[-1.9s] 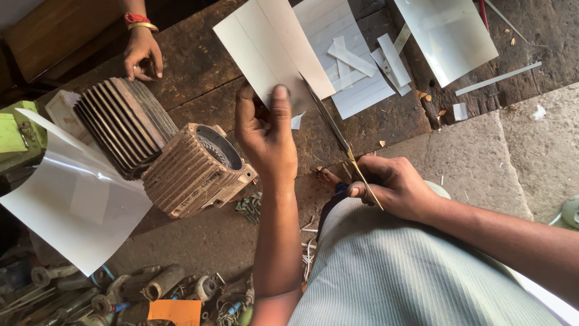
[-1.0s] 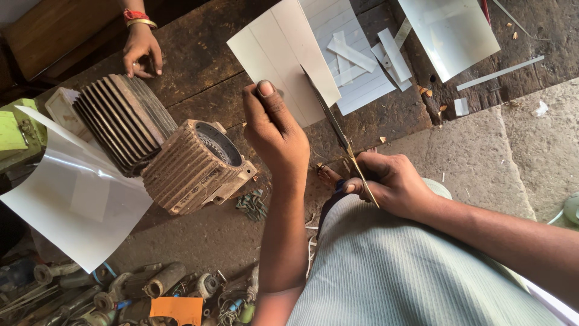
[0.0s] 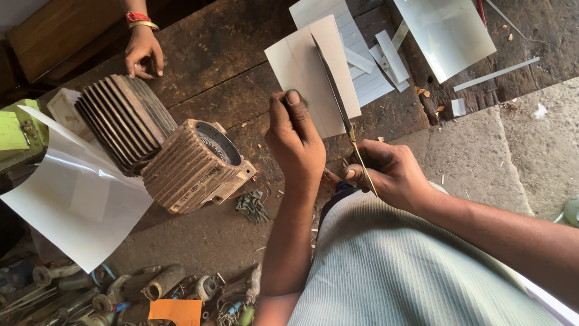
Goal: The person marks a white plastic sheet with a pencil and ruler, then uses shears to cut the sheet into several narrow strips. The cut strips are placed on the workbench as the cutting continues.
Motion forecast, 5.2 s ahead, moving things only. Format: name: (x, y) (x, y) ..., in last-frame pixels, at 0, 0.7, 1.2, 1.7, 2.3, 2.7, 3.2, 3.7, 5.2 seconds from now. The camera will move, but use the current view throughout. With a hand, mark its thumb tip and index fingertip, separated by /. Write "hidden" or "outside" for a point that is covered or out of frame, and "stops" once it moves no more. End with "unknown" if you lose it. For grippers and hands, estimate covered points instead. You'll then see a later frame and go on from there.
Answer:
brass-handled shears: (348, 127) (354, 135) (338, 157) (338, 157) (340, 148) (340, 137) (342, 131) (341, 134) (356, 124)
small white plastic sheet: (313, 77) (284, 65) (279, 58) (280, 58) (295, 65) (306, 65) (314, 73) (312, 87) (303, 78)
left hand: (293, 94)/(300, 101) (273, 79)/(283, 86) (269, 70)/(275, 69) (271, 72)/(277, 71) (284, 78)/(292, 83) (292, 79)/(301, 82) (300, 86)/(308, 87) (278, 74)/(290, 82) (287, 97)/(282, 89)
right hand: (347, 173)/(354, 174) (358, 178)/(349, 172) (344, 202)/(343, 192) (343, 201)/(348, 192) (341, 193)/(347, 187) (342, 184)/(348, 179) (342, 178)/(354, 177) (345, 185)/(350, 179) (354, 161)/(355, 166)

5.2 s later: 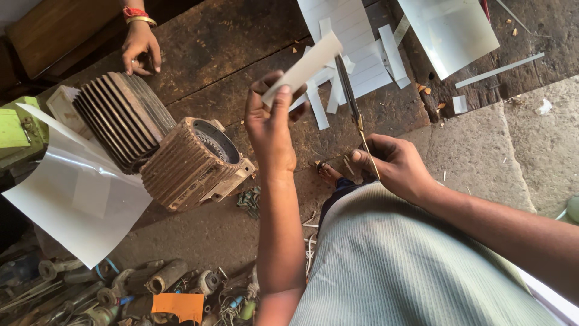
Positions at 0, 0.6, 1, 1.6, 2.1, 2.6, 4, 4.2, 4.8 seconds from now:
brass-handled shears: (356, 118) (345, 134) (341, 143) (343, 140) (343, 139) (346, 132) (346, 137) (347, 138) (354, 123)
small white plastic sheet: (302, 70) (286, 49) (283, 44) (278, 39) (276, 39) (293, 48) (305, 70) (310, 75) (330, 85)
left hand: (286, 89)/(281, 81) (301, 87)/(288, 70) (299, 85)/(271, 57) (299, 82)/(272, 58) (298, 80)/(270, 55) (309, 89)/(284, 57) (290, 64)/(294, 64) (294, 68)/(298, 68) (319, 67)/(322, 71)
right hand: (354, 155)/(356, 160) (353, 184)/(342, 172) (348, 189)/(341, 179) (345, 188)/(352, 183) (346, 188)/(353, 180) (346, 184)/(354, 175) (345, 188)/(351, 174) (342, 187)/(349, 174) (350, 170)/(349, 165)

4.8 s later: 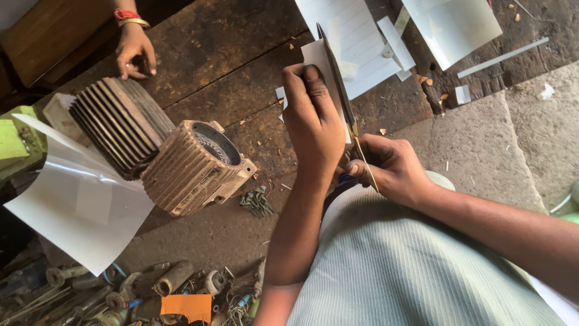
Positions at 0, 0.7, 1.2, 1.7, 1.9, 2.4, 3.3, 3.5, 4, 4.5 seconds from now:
brass-handled shears: (351, 122) (415, 101) (402, 94) (394, 120) stops
long lined white plastic sheet: (348, 38) (348, 38) (348, 38) (348, 38) (348, 38) (348, 38) (348, 38) (348, 38) (348, 38) (336, 85)
bunch of white plastic strips: (345, 70) (315, 83) (298, 98) (287, 126) stops
black smartphone: hidden hidden hidden hidden hidden (442, 36) (428, 159) (434, 218) hidden hidden
left hand: (314, 69)/(318, 73) (323, 104)/(314, 98) (328, 110)/(313, 97) outside/(513, 325) (517, 306)/(526, 305) (402, 82)/(406, 67) (269, 182)/(280, 175) (279, 182)/(285, 176) (306, 135)/(309, 128) (349, 87)/(343, 87)
right hand: (350, 169)/(348, 163) (402, 128)/(414, 142) (390, 134)/(406, 113) (379, 158)/(381, 133) (415, 185)/(388, 166) (457, 85)/(444, 34) (465, 162)/(413, 152) (446, 217)/(438, 209) (426, 227)/(427, 212) (464, 216)/(458, 198)

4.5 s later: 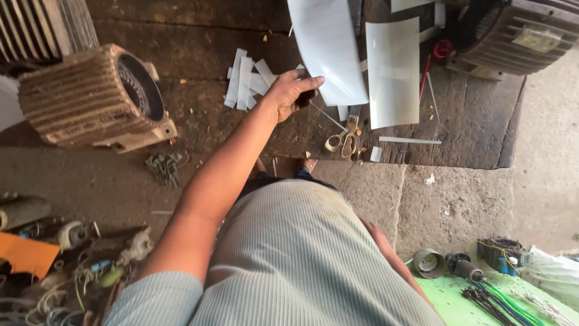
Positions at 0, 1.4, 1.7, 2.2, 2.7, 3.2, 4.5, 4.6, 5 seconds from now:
brass-handled shears: (352, 122) (351, 117) (348, 120) (316, 77) (244, 128) (254, 136) (284, 119) (287, 121) (298, 116)
long lined white plastic sheet: (327, 47) (175, 89) (173, 64) (173, 62) (88, 35) (81, 54) (124, 53) (129, 49) (174, 54)
left hand: (322, 78)/(316, 78) (249, 92)/(252, 88) (240, 83)/(237, 74) (252, 103)/(253, 91) (205, 59)/(207, 45) (212, 63)/(216, 52) (256, 103)/(259, 96) (255, 100)/(262, 95) (256, 107)/(259, 97)
right hand: (355, 230)/(356, 216) (336, 142)/(347, 129) (340, 144)/(354, 145) (290, 113)/(294, 111) (241, 182)/(248, 163) (245, 182)/(257, 171) (263, 160)/(272, 159) (267, 163)/(274, 160) (284, 152)/(281, 142)

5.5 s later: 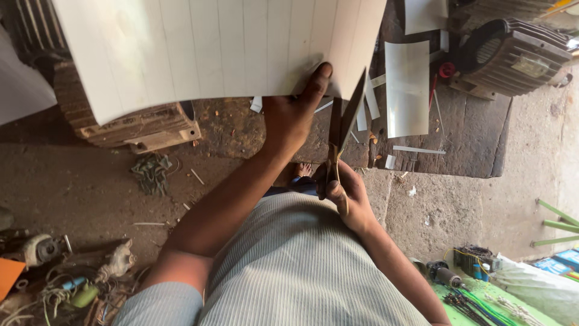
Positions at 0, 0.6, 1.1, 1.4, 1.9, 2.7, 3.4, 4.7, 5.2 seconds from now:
brass-handled shears: (336, 147) (336, 140) (347, 133) (356, 129) (352, 111) (321, 137) (329, 132) (350, 118) (320, 141)
long lined white plastic sheet: (222, 47) (228, 55) (244, 54) (245, 51) (288, 47) (215, 55) (229, 54) (274, 55) (269, 56)
left hand: (325, 75)/(321, 72) (331, 76)/(327, 69) (340, 94)/(334, 84) (346, 104)/(341, 96) (320, 81)/(318, 102) (306, 63)/(301, 58) (319, 72)/(313, 64) (305, 80)/(310, 79) (308, 62)/(306, 52)
right hand: (335, 190)/(317, 177) (325, 180)/(321, 174) (328, 172)/(327, 172) (333, 165)/(331, 166) (337, 141)/(328, 151) (315, 179)/(308, 172) (317, 169)/(315, 168) (341, 148)/(328, 152) (310, 179)/(307, 173)

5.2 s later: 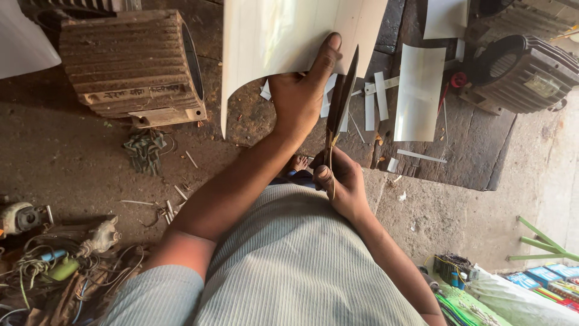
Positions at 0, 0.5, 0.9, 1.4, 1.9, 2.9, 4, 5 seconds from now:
brass-handled shears: (332, 134) (334, 133) (345, 127) (355, 124) (364, 106) (336, 133) (370, 117) (337, 133)
long lined white plastic sheet: (294, 38) (269, 37) (301, 43) (301, 49) (317, 54) (297, 39) (326, 49) (310, 35)
left hand: (334, 49)/(332, 40) (338, 50)/(337, 50) (347, 68)/(345, 66) (354, 87)/(350, 78) (330, 83)/(339, 85) (337, 53)/(336, 58) (359, 96)/(357, 91) (338, 55)/(341, 62)
right hand: (318, 171)/(314, 166) (320, 168)/(318, 166) (325, 160)/(324, 162) (332, 157)/(330, 158) (347, 134)/(337, 139) (321, 169)/(319, 167) (348, 148)/(339, 150) (323, 170)/(319, 165)

